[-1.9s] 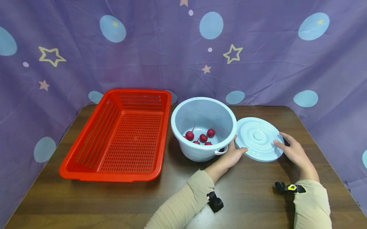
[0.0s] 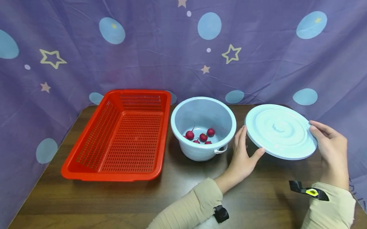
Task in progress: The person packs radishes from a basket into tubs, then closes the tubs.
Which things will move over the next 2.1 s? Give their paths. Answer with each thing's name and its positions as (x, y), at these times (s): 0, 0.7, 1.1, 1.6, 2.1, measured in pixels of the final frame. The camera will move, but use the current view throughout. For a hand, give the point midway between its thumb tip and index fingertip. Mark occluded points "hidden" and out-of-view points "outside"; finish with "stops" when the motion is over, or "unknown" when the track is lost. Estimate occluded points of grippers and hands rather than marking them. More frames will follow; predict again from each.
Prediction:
light blue round plastic lid: (280, 131) (287, 126) (277, 120) (253, 111) (206, 113)
left hand: (250, 136) (254, 133) (244, 126) (225, 113) (177, 107)
right hand: (306, 124) (317, 118) (309, 114) (290, 111) (239, 121)

